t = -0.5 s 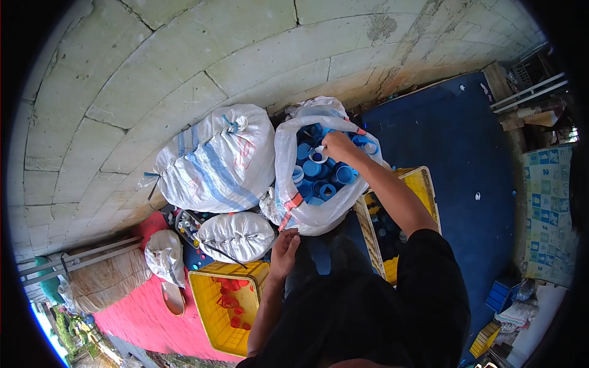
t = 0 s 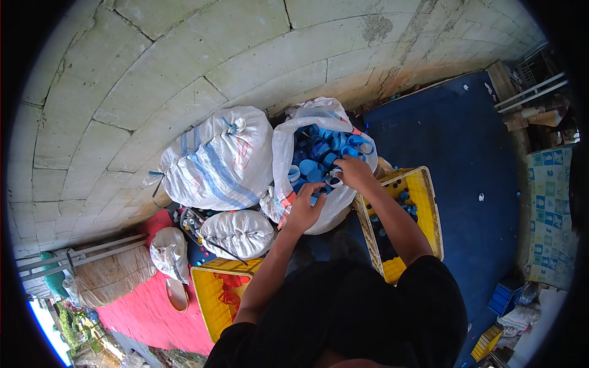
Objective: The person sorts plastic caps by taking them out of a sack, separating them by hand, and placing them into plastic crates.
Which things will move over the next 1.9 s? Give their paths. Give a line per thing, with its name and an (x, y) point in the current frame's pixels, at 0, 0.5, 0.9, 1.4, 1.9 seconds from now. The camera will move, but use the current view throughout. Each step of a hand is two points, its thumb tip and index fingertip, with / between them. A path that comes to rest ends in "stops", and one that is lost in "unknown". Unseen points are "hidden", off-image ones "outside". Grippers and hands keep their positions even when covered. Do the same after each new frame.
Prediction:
left hand: (324, 196)/(322, 186) (318, 188)/(315, 179) (302, 154)/(302, 154) (300, 164)/(304, 160) (302, 175)/(300, 163)
right hand: (339, 175)/(340, 171) (332, 186)/(332, 182) (339, 190)/(337, 181) (343, 195)/(345, 188) (335, 197)/(336, 192)

